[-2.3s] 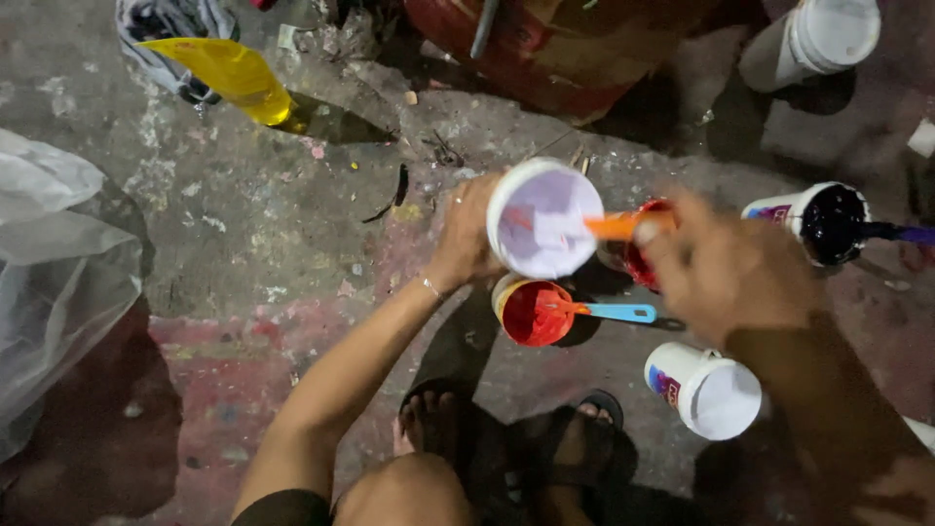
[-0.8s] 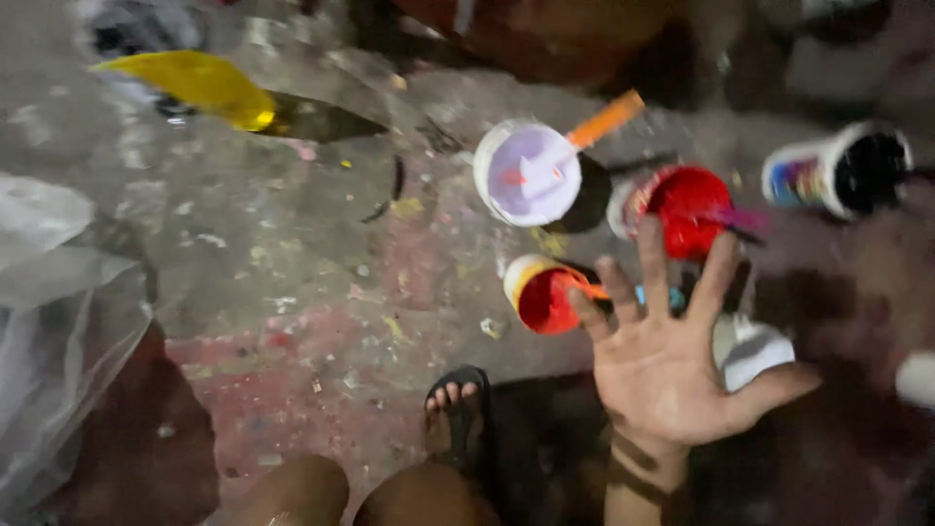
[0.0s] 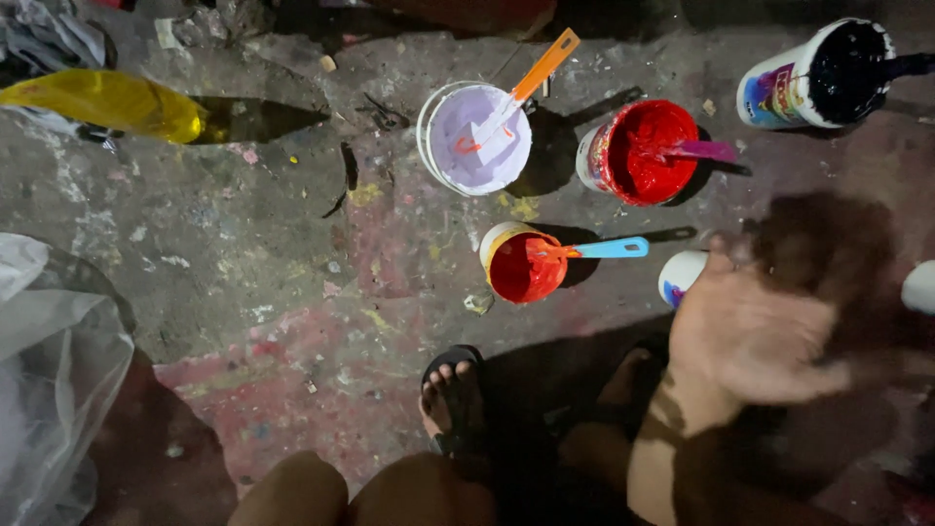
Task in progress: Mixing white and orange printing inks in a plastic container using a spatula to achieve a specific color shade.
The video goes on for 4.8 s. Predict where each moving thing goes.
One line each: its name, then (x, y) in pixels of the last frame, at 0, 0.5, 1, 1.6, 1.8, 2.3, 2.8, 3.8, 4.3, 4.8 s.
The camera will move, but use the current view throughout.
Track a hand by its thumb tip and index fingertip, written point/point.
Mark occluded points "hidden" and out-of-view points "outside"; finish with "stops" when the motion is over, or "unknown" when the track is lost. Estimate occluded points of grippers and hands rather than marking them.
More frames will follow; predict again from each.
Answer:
yellow-stained cup of orange ink: (523, 263) (523, 263) (490, 261) (494, 258) (493, 257) (494, 256) (506, 252) stops
blue-handled spatula: (579, 251) (573, 262) (539, 260) (496, 284) (493, 284) (487, 285) (512, 254) (513, 278) (507, 233) (504, 272)
right hand: (885, 364)/(868, 218) (646, 244)/(610, 229) (605, 270)/(542, 285) (512, 229)/(502, 290) (485, 226)/(487, 273) (505, 222)/(496, 281) (505, 223)/(508, 272) (505, 247)/(509, 285) (507, 207)/(508, 267) (518, 234)/(526, 283)

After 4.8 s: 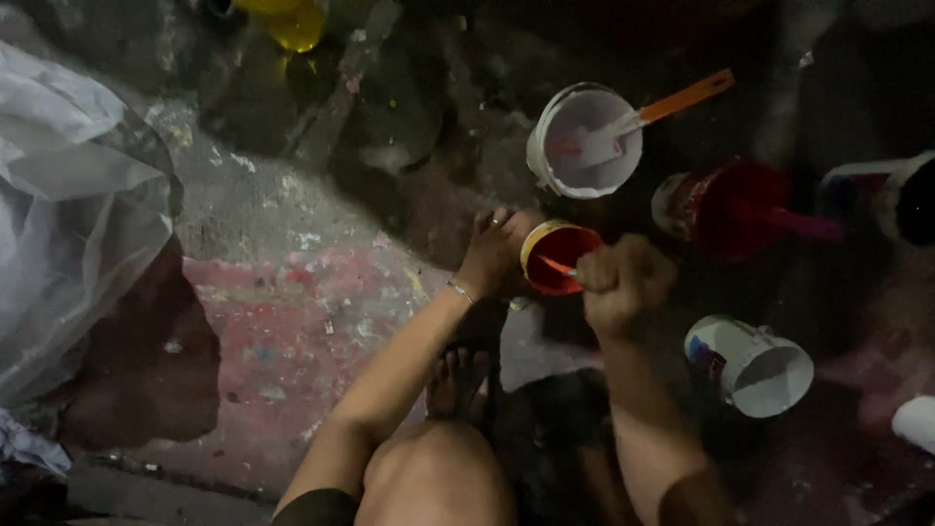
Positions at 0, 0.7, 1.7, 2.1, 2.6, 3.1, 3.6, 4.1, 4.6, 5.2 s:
yellow-stained cup of orange ink: (560, 257) (563, 263) (557, 257) (555, 258) (556, 262) (555, 264) (555, 268) (549, 267) (578, 285) (578, 327)
blue-handled spatula: (567, 270) (608, 255) (598, 224) (580, 290) (601, 243) (554, 291) (598, 280) (566, 262) (628, 326) (613, 327)
left hand: (533, 283)/(533, 232) (531, 295)/(536, 229) (542, 295)/(532, 228) (537, 299)/(523, 224) (529, 295)/(525, 227) (543, 300)/(528, 229) (537, 308)/(530, 236) (532, 303)/(529, 235) (535, 322)/(553, 253) (565, 270)/(595, 283)
right hand: (624, 234)/(614, 284) (660, 275)/(663, 287) (631, 255)/(652, 266) (628, 306)/(641, 314) (642, 272)/(647, 282) (574, 310)/(601, 315) (640, 296)/(655, 310) (628, 280)/(643, 295) (674, 366)/(711, 372) (689, 386)/(688, 379)

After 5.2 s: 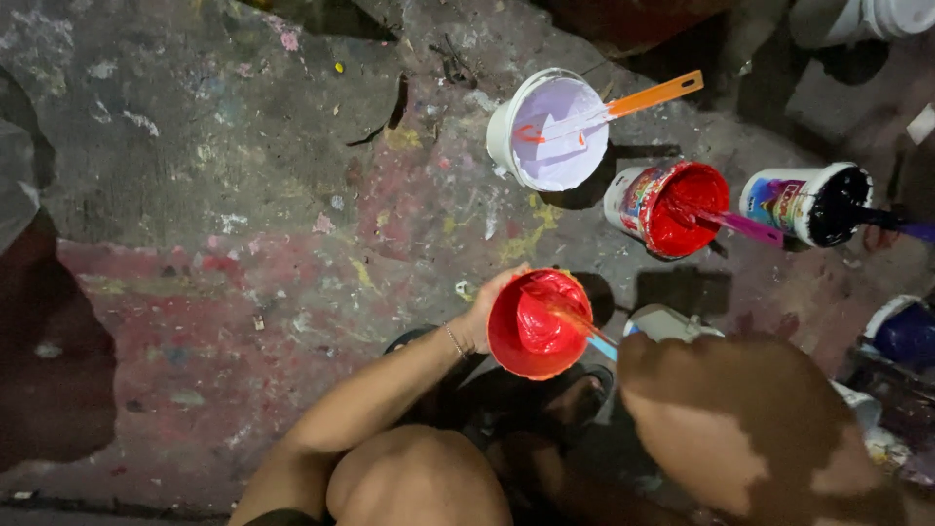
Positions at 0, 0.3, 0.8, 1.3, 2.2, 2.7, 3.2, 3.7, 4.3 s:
yellow-stained cup of orange ink: (539, 323) (551, 330) (549, 323) (492, 258) (491, 259) (493, 254) stops
blue-handled spatula: (589, 333) (589, 367) (580, 357) (554, 280) (517, 246) (535, 236) (523, 239) (506, 231) (537, 243)
left hand: (527, 265)/(557, 279) (535, 270)/(549, 301) (528, 271)/(538, 302) (451, 229)/(449, 229) (489, 290)/(477, 222) (487, 286)/(474, 220) (490, 284)/(475, 217) stops
right hand: (666, 394)/(661, 385) (665, 388)/(666, 411) (627, 381)/(654, 408) (579, 294)/(599, 302) (581, 222)/(535, 258) (654, 203)/(603, 244) (557, 200)/(556, 261) (563, 191)/(551, 255) (527, 201)/(535, 259)

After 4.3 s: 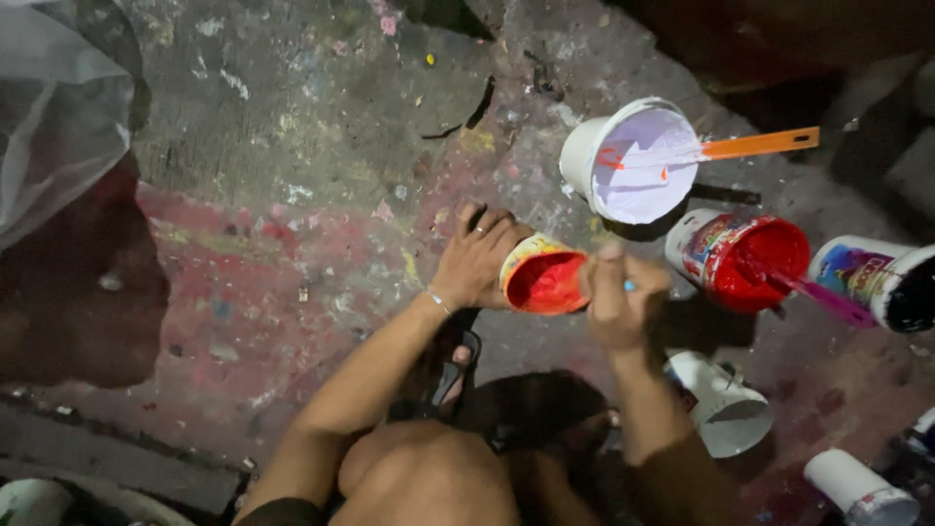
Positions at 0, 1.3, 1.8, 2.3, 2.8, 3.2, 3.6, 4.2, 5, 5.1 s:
yellow-stained cup of orange ink: (545, 275) (549, 274) (551, 272) (543, 274) (547, 271) (547, 283) (590, 333) (536, 278) (512, 245) (513, 245)
blue-handled spatula: (602, 283) (571, 281) (614, 267) (549, 276) (590, 286) (603, 295) (645, 349) (622, 311) (568, 343) (575, 344)
left hand: (536, 299)/(529, 234) (540, 304)/(529, 235) (541, 303)/(528, 236) (544, 303)/(527, 235) (541, 300)/(524, 237) (538, 325)/(537, 244) (560, 368)/(580, 279) (517, 324)/(512, 240) (509, 290)/(477, 220) (510, 290)/(478, 221)
right hand: (601, 239)/(595, 298) (604, 253)/(596, 322) (622, 222)/(605, 279) (611, 232)/(595, 302) (604, 237)/(592, 302) (688, 348)/(665, 348) (783, 433)/(705, 428) (694, 359)/(701, 366) (645, 421)/(637, 422) (660, 432)/(649, 431)

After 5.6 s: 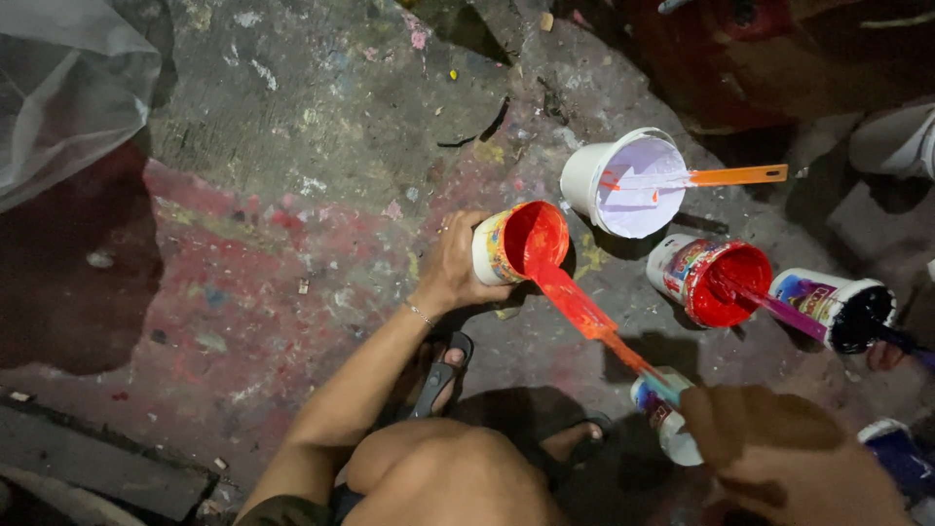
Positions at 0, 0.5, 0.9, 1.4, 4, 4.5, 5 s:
yellow-stained cup of orange ink: (520, 243) (522, 241) (525, 241) (528, 240) hidden (527, 289) (564, 317)
blue-handled spatula: (611, 339) (593, 294) (597, 330) (632, 329) hidden (597, 329) (654, 316)
right hand: (721, 455)/(705, 426) (631, 333)/(641, 378) (638, 393)/(644, 399) (689, 374)/(712, 433) (525, 126)/(528, 141) (623, 359)/(632, 383) (703, 347)/(723, 350)

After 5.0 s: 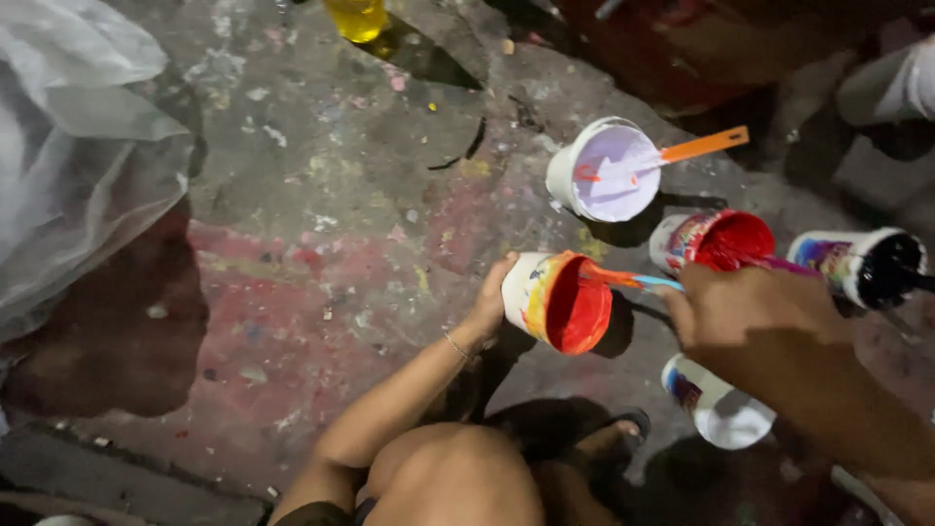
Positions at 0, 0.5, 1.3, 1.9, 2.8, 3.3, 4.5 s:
yellow-stained cup of orange ink: (557, 301) (584, 328) (597, 336) (604, 333) (592, 332) (594, 330) (597, 341)
blue-handled spatula: (628, 279) (608, 357) (591, 373) (635, 289) (611, 325) (599, 343) (629, 318)
left hand: (517, 256)/(546, 259) (581, 281)/(600, 297) (586, 282)/(585, 320) (586, 282)/(600, 323) (569, 277)/(581, 308) (570, 276)/(581, 308) (599, 269)/(642, 305)
right hand: (676, 299)/(700, 301) (686, 417)/(668, 395) (671, 392)/(678, 403) (700, 331)/(694, 334) (682, 380)/(688, 381) (662, 364)/(668, 369) (703, 360)/(707, 363)

